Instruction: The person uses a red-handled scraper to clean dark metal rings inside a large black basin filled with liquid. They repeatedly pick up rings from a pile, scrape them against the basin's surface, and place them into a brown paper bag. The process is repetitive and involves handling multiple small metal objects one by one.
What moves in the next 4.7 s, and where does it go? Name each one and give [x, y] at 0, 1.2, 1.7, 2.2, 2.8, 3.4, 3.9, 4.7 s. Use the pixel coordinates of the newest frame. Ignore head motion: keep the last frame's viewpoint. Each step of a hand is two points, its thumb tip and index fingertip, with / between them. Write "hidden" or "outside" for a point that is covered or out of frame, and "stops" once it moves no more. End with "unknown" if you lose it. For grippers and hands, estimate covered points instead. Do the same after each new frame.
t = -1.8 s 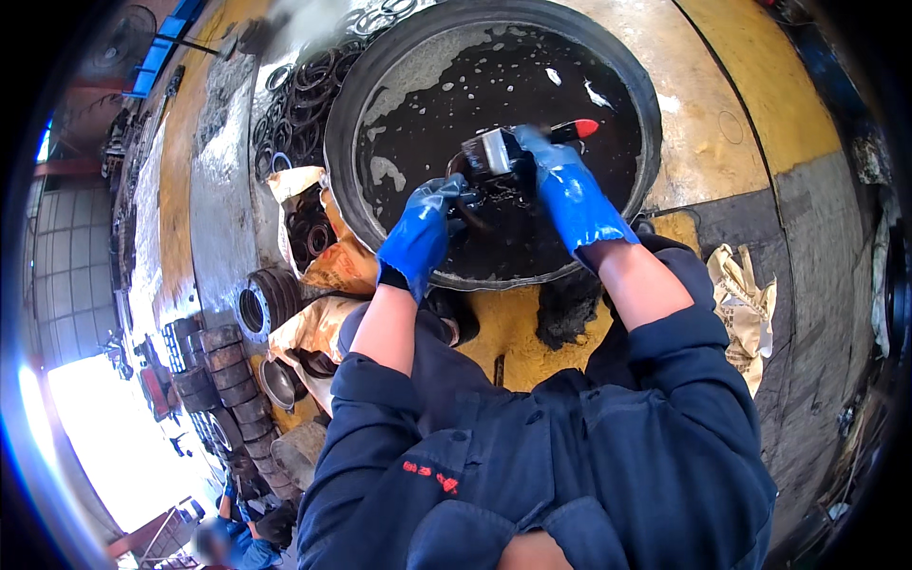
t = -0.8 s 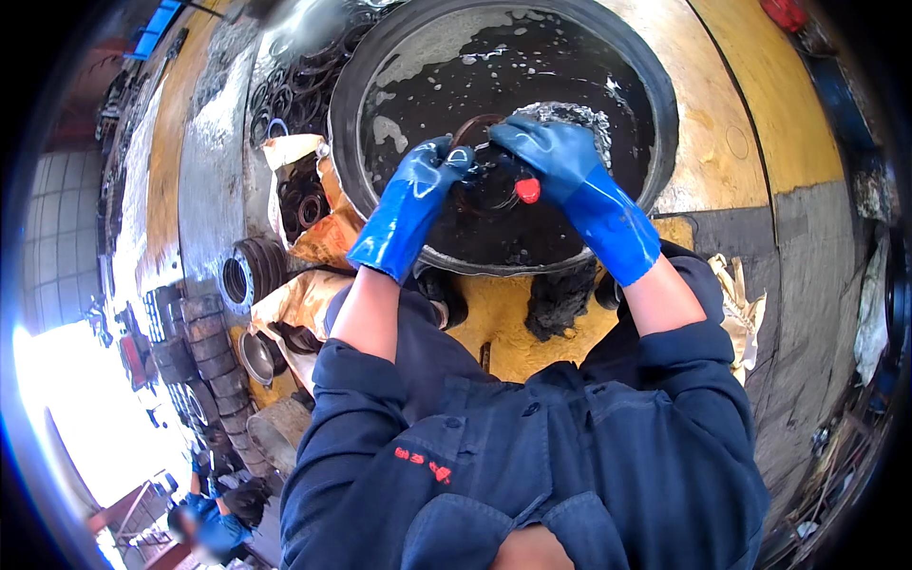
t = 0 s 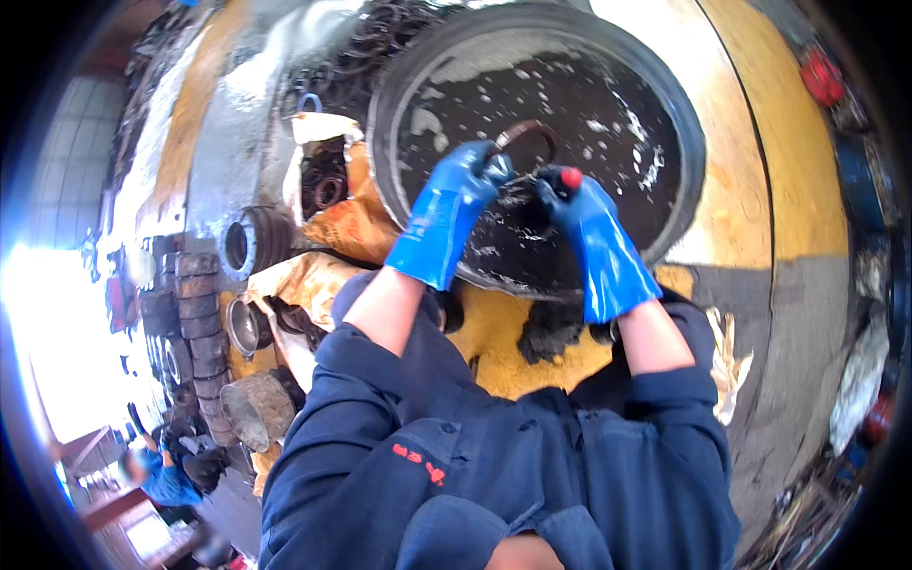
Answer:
black brush with red-tipped handle: [549, 187] [567, 192] [597, 156] [617, 162] [597, 154] [613, 169] [588, 161] [564, 234]
rusty brown metal ring: [519, 162] [526, 176] [542, 169] [542, 175] [532, 165] [540, 169] [540, 171] [527, 159]
left hand: [510, 165]/[504, 155] [528, 182]/[520, 178] [525, 180]/[525, 163] [524, 179]/[529, 156] [512, 166]/[509, 152] [534, 167]/[526, 157] [524, 150]/[535, 168] [520, 169]/[517, 166]
right hand: [545, 184]/[549, 175] [549, 197]/[544, 188] [581, 153]/[580, 143] [599, 140]/[598, 133] [577, 152]/[574, 139] [598, 159]/[592, 165] [564, 155]/[563, 142] [553, 235]/[542, 218]

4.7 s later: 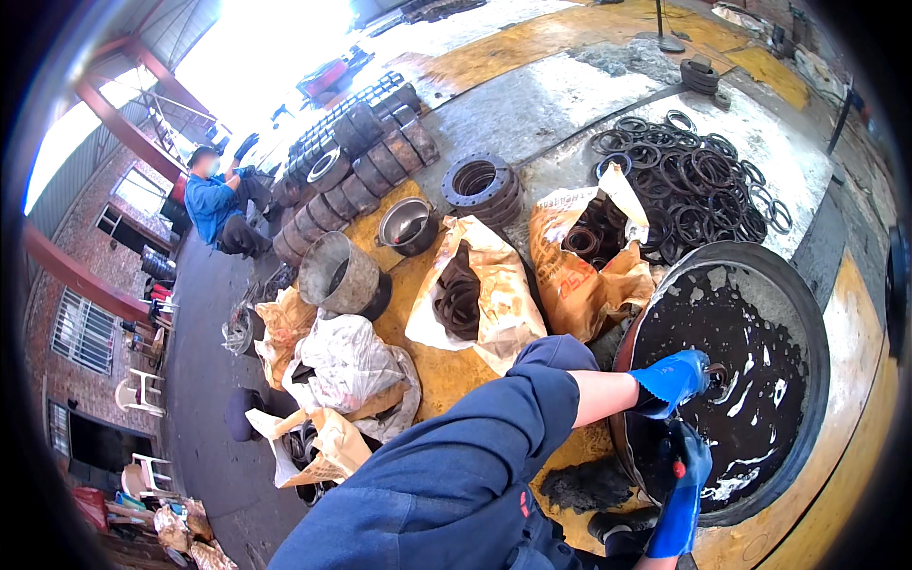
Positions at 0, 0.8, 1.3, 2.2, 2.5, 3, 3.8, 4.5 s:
black brush with red-tipped handle: [675, 449] [729, 411] [730, 402] [717, 409] [688, 412] [727, 406] [711, 424] [690, 417]
rusty brown metal ring: [708, 382] [700, 383] [696, 376] [703, 380] [703, 380] [689, 382] [714, 353] [694, 404]
left hand: [699, 383]/[699, 378] [705, 372]/[711, 372] [708, 355]/[708, 356] [713, 363]/[714, 362] [711, 360]/[710, 360] [700, 362]/[704, 361] [712, 321]/[717, 324] [690, 410]/[704, 397]
right hand: [669, 442]/[676, 426] [724, 410]/[737, 398] [723, 400]/[733, 390] [709, 404]/[717, 398] [693, 403]/[692, 395] [721, 401]/[732, 389] [712, 414]/[708, 415] [697, 418]/[703, 405]

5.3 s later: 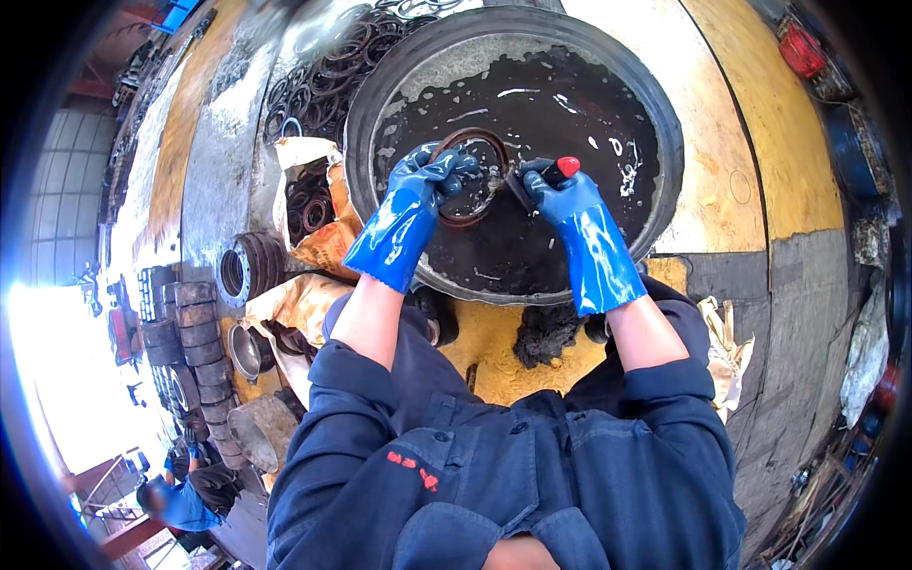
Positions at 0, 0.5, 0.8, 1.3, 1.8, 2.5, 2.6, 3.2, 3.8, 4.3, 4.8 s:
black brush with red-tipped handle: [539, 180] [542, 182] [521, 166] [518, 206] [531, 178] [533, 185] [523, 197] [571, 162] [557, 160] [569, 159] [577, 176]
rusty brown metal ring: [467, 177] [457, 179] [475, 187] [469, 171] [487, 176] [488, 175] [489, 173] [488, 144] [499, 170] [487, 188] [471, 172]
left hand: [449, 152]/[454, 147] [438, 157]/[444, 152] [461, 160]/[465, 158] [457, 158]/[460, 148] [480, 161]/[482, 154] [479, 160]/[482, 153] [479, 161]/[482, 155] [459, 149]/[462, 134] [486, 173]/[486, 161] [479, 185]/[485, 173] [478, 169]/[473, 158]
right hand: [528, 177]/[525, 169] [537, 185]/[539, 179] [514, 169]/[507, 148] [509, 186]/[507, 187] [516, 186]/[513, 177] [517, 187]/[513, 180] [513, 188]/[510, 183] [544, 169]/[539, 165] [556, 163]/[551, 148] [557, 159]/[554, 146] [560, 178]/[564, 174]

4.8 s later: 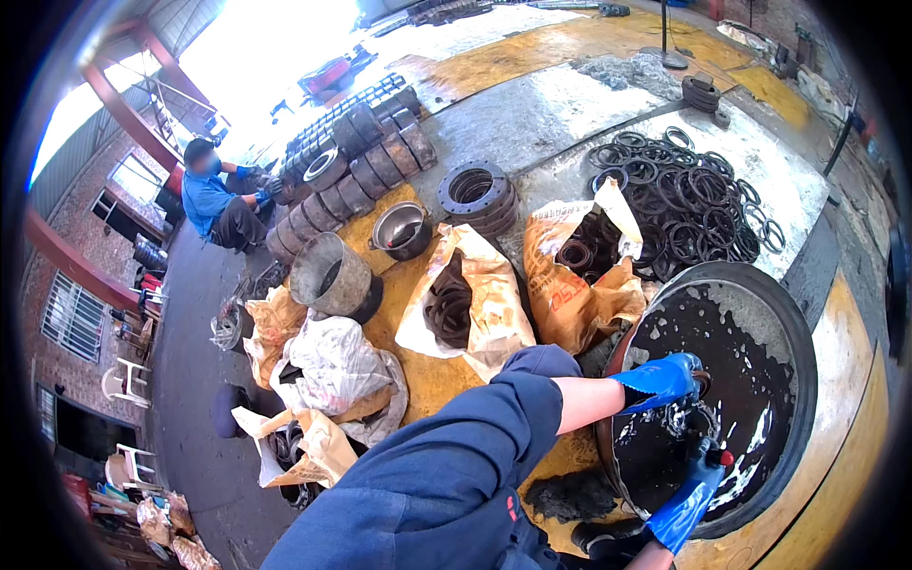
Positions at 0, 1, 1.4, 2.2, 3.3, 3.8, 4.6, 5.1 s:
black brush with red-tipped handle: [708, 453] [726, 459] [690, 445] [694, 438] [691, 437] [704, 445] [723, 456] [724, 434]
rusty brown metal ring: [690, 388] [701, 408] [687, 384] [695, 391] [709, 406] [700, 389] [695, 419] [690, 396]
left hand: [697, 393]/[699, 381] [709, 400]/[717, 403] [695, 366]/[701, 362] [702, 378]/[711, 370] [708, 410]/[720, 400] [707, 394]/[709, 387] [701, 396]/[708, 398] [701, 370]/[706, 376]
right hand: [702, 443]/[704, 443] [711, 442]/[715, 434] [696, 432]/[690, 433] [697, 426]/[691, 424] [689, 430]/[684, 423] [699, 432]/[699, 423] [719, 447]/[729, 436] [720, 428]/[719, 427]

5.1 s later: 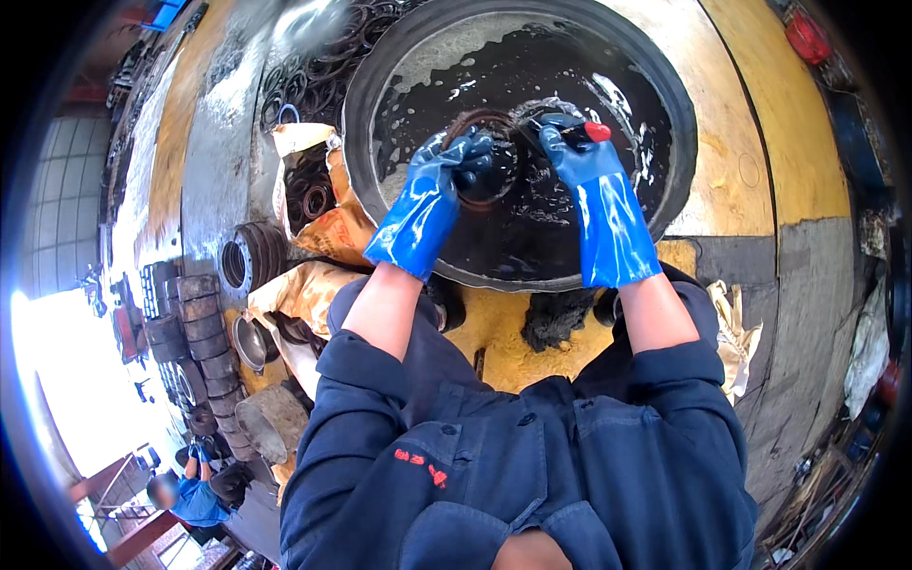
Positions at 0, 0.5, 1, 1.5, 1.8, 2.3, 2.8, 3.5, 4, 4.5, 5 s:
black brush with red-tipped handle: [561, 134] [523, 181] [548, 151] [549, 160] [517, 189] [542, 144] [572, 146] [549, 161] [545, 154] [538, 168] [557, 163]
rusty brown metal ring: [483, 158] [473, 139] [484, 162] [490, 173] [477, 173] [494, 169] [500, 180] [489, 156] [499, 158] [487, 139] [500, 123]
left hand: [458, 135]/[473, 129] [457, 129]/[459, 117] [472, 150]/[474, 132] [479, 176]/[463, 151] [484, 173]/[488, 169] [496, 177]/[502, 165] [485, 169]/[492, 168] [468, 144]/[476, 144] [487, 156]/[487, 152] [467, 141]/[468, 137] [470, 145]/[470, 140]
right hand: [548, 137]/[550, 136] [507, 162]/[502, 164] [540, 150]/[548, 130] [528, 152]/[531, 152] [500, 193]/[500, 189] [526, 135]/[520, 135] [555, 151]/[557, 157] [534, 166]/[540, 160] [539, 155]/[543, 139] [537, 146]/[525, 164] [534, 154]/[537, 158]

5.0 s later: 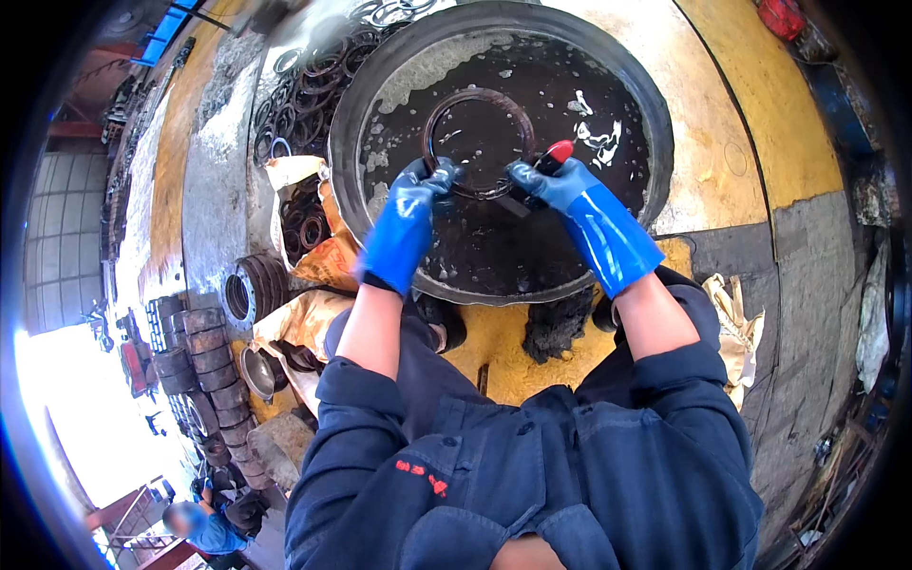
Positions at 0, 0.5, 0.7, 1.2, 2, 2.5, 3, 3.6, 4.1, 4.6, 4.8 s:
black brush with red-tipped handle: [536, 177] [527, 186] [544, 165] [523, 178] [522, 166] [592, 216] [599, 203] [588, 185] [596, 189] [612, 202] [605, 199]
rusty brown metal ring: [477, 144] [494, 191] [464, 175] [484, 166] [472, 149] [443, 148] [482, 148] [252, 340] [314, 370] [310, 352] [310, 360]
left hand: [450, 168]/[451, 163] [470, 201]/[467, 184] [443, 175]/[438, 175] [458, 174]/[453, 167] [451, 157]/[454, 160] [442, 159]/[440, 155] [476, 159]/[471, 155] [263, 345]/[264, 336] [309, 373]/[318, 372] [297, 354]/[299, 347] [299, 359]/[300, 355]
right hand: [512, 170]/[517, 174] [529, 183]/[528, 162] [531, 172]/[537, 164] [510, 172]/[514, 171] [524, 173]/[514, 140] [582, 210]/[575, 194] [586, 201]/[582, 184] [580, 189]/[576, 177] [581, 195]/[576, 183] [594, 204]/[593, 188] [587, 204]/[584, 188]

